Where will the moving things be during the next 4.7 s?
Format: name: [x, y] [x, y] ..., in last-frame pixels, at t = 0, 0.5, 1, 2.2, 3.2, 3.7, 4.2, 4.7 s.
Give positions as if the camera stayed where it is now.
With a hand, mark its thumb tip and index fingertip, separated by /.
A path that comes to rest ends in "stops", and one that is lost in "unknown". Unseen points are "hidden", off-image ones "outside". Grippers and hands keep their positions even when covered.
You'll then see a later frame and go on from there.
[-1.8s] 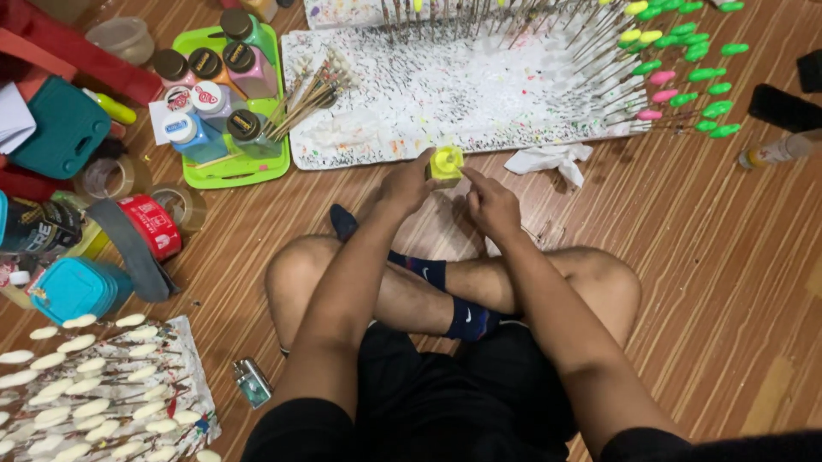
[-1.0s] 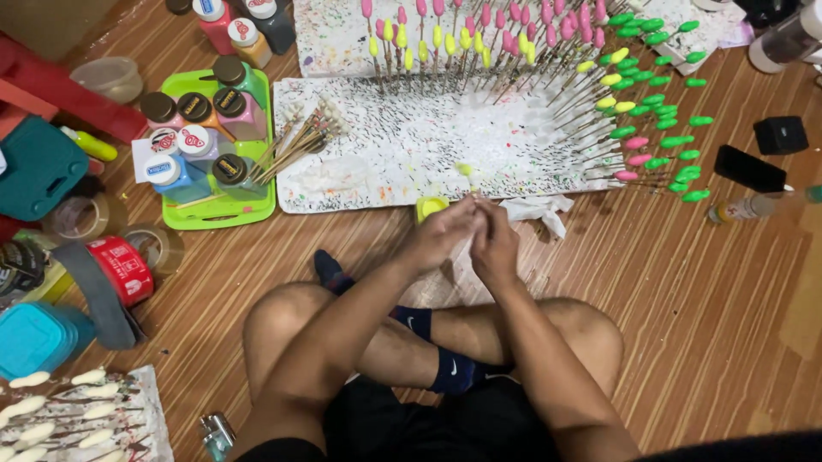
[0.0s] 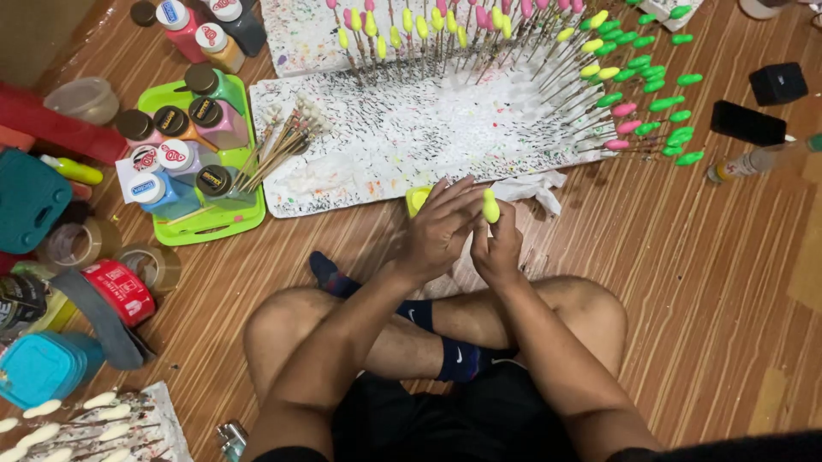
yellow lure on a stick: [489, 209] [472, 187] [565, 52] [537, 34] [541, 30] [554, 12] stops
large bunch of white lures on sticks: [280, 146] [280, 146] [280, 146] [280, 146] [280, 146] [280, 146] [264, 152] [269, 150]
left hand: [482, 215]/[486, 207] [462, 208]/[471, 201] [363, 187]/[353, 171] [373, 199]/[360, 180] [374, 198]/[361, 179] [309, 147]/[299, 134] [309, 145]/[301, 123] [307, 133]/[305, 123]
right hand: [484, 214]/[486, 202] [466, 214]/[466, 207] [517, 109]/[520, 105] [496, 81]/[497, 81] [495, 83]/[499, 78] [515, 151]/[516, 148] [496, 185]/[496, 182] [475, 182]/[475, 177]

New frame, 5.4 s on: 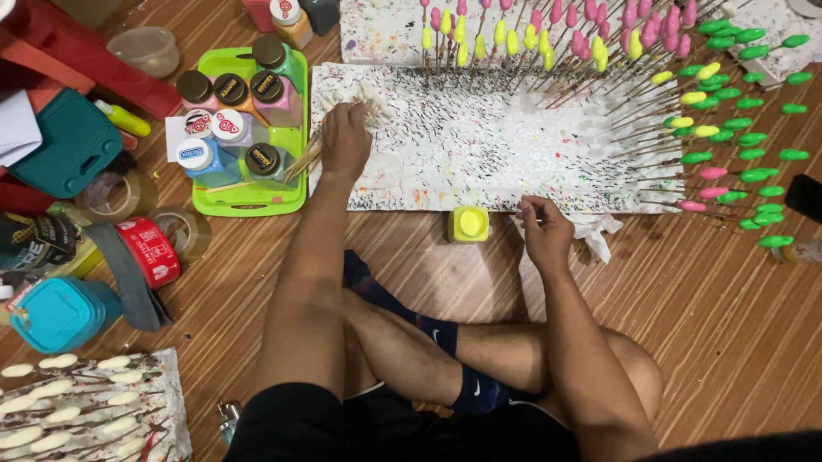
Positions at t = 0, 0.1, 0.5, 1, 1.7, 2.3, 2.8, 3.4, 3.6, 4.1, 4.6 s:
large bunch of white lures on sticks: [327, 135] [326, 134] [349, 111] [367, 111] [411, 176] [399, 172] [352, 133] [356, 145] [369, 172] [366, 173] [343, 185]
small bunch of white lures on sticks: hidden hidden hidden hidden hidden [453, 178] [440, 177] [488, 155] [489, 158] [488, 167] [453, 169]
left hand: [360, 126]/[361, 109] [356, 123]/[358, 101] [348, 124]/[346, 99] [392, 130]/[354, 98] [417, 176]/[421, 147] [412, 174]/[421, 158] [377, 123]/[368, 132] [370, 156]/[358, 137] [381, 184]/[372, 169] [364, 184]/[351, 158] [442, 182]/[443, 168]
right hand: [526, 205]/[525, 201] [526, 205]/[525, 201] [527, 205]/[525, 201] [526, 207]/[527, 201] [437, 188]/[455, 146] [435, 185]/[448, 150] [441, 186]/[453, 153] [521, 155]/[528, 136] [524, 156]/[530, 137] [516, 163]/[520, 138] [456, 183]/[472, 150]

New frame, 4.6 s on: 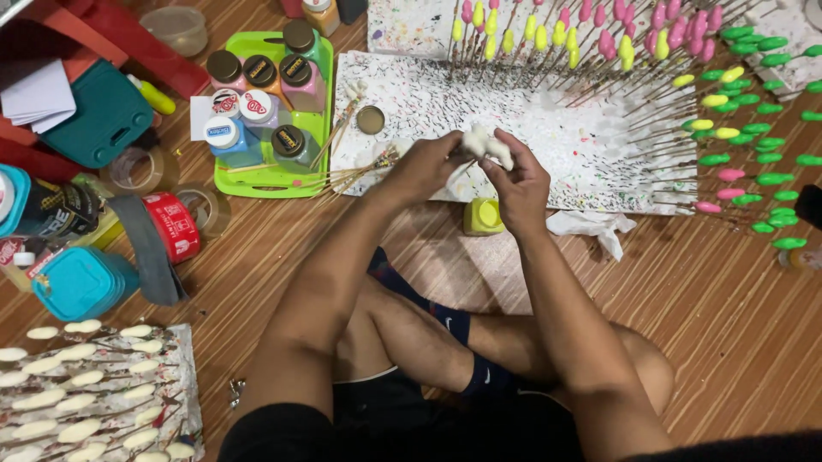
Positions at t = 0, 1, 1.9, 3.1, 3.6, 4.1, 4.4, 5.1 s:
small bunch of white lures on sticks: [480, 150] [406, 130] [401, 160] [410, 183] [419, 190] [421, 180] stops
lure on a stick: hidden [471, 139] hidden hidden hidden [407, 155] [436, 155] [574, 183]
left hand: [470, 163]/[471, 149] [396, 135]/[411, 130] [391, 158]/[389, 145] [377, 147]/[358, 134] [379, 153]/[366, 143] [388, 160]/[375, 144] [386, 139]/[378, 140] [406, 157]/[402, 137]
right hand: [483, 165]/[501, 132] [457, 140]/[482, 120] [392, 166]/[394, 152] [412, 169]/[421, 168] [417, 172]/[422, 168] [402, 168]/[406, 154] [435, 150]/[441, 146] [570, 191]/[563, 178]

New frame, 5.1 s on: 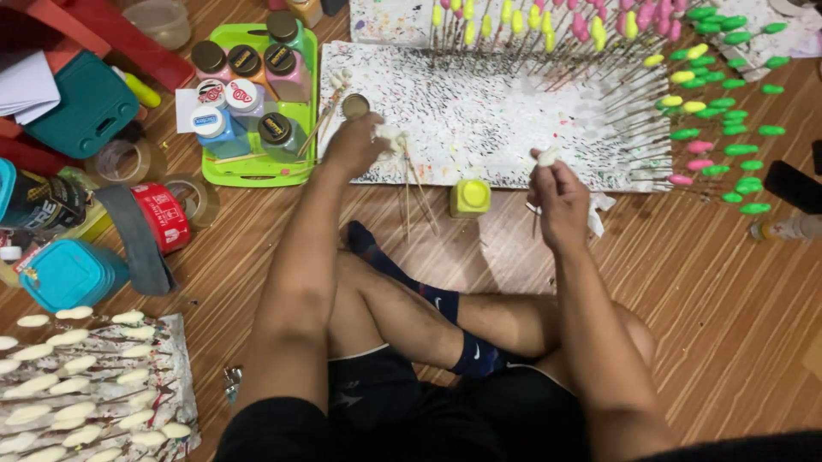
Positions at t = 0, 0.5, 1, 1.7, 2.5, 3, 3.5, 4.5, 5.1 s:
lure on a stick: [546, 162] [497, 190] [496, 179] [495, 182] [500, 180] [500, 186] [497, 178] [495, 176] [501, 172]
left hand: [388, 145]/[383, 126] [493, 200]/[503, 174] [492, 184]/[489, 160] [494, 178]/[499, 167] [494, 173]/[500, 163] [495, 178]/[502, 170] [491, 170]/[498, 159] [491, 169]/[496, 158] [485, 165]/[492, 164]
right hand: [543, 169]/[535, 157] [497, 202]/[488, 195] [510, 192]/[523, 163] [506, 174]/[507, 178] [499, 184]/[509, 166] [513, 183]/[511, 175] [541, 167]/[545, 152] [548, 165]/[536, 180] [559, 185]/[545, 180]

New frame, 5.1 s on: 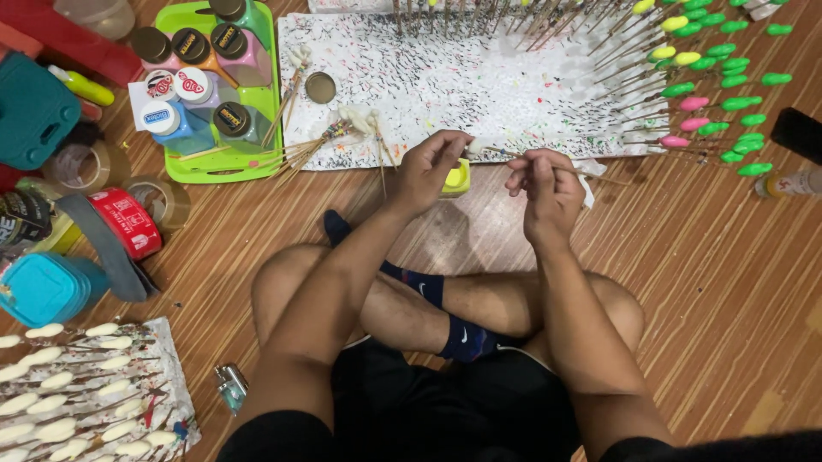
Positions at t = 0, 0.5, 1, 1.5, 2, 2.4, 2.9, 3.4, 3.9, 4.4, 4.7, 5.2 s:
lure on a stick: [483, 149] [492, 168] [456, 155] [446, 157] [450, 157] [450, 157] [459, 164] stops
left hand: [463, 143]/[473, 140] [468, 168]/[483, 156] [422, 147]/[422, 142] [416, 162]/[417, 161] [425, 177]/[426, 175] [435, 182]/[436, 181] [468, 164]/[477, 169] [478, 174]/[485, 176] [457, 203]/[451, 203] [453, 184]/[438, 144] stops
right hand: [546, 160]/[531, 155] [549, 161]/[538, 158] [543, 157]/[531, 153] [476, 157]/[469, 158] [473, 157]/[466, 158] [476, 157]/[467, 158] [510, 175]/[495, 173] [494, 197]/[499, 181] [482, 187]/[469, 171] stops

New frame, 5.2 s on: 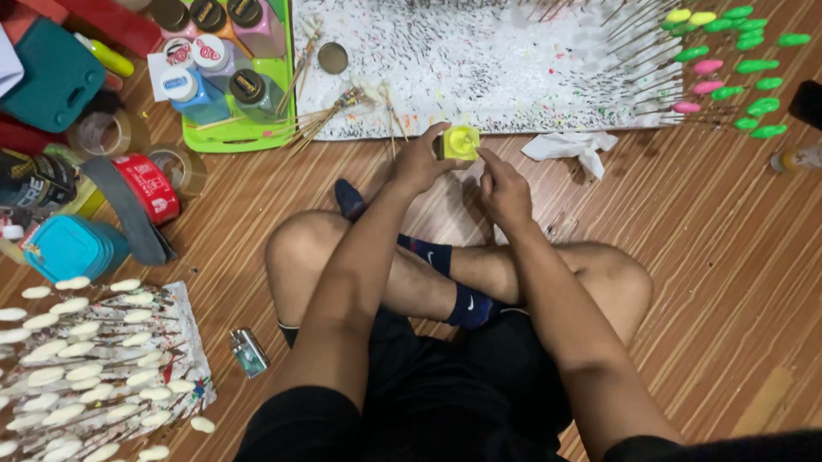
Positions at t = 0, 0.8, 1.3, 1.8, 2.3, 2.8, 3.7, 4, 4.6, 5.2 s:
lure on a stick: [467, 142] [467, 138] [470, 138] [466, 145] [468, 139] [478, 132] [485, 129] [489, 122] [468, 118] [412, 93]
left hand: [461, 165]/[449, 127] [462, 165]/[449, 126] [462, 165]/[449, 125] [463, 166]/[449, 127] [463, 165]/[449, 124] [465, 163]/[450, 124] [459, 168]/[439, 135] [455, 184]/[452, 162] [480, 179]/[477, 135] [387, 120]/[398, 107]
right hand: [487, 170]/[479, 151] [489, 167]/[480, 147] [489, 166]/[481, 146] [485, 170]/[475, 151] [485, 167]/[477, 148] [492, 163]/[484, 143] [494, 168]/[486, 143] [502, 164]/[499, 145] [481, 158]/[478, 150] [413, 167]/[416, 155]

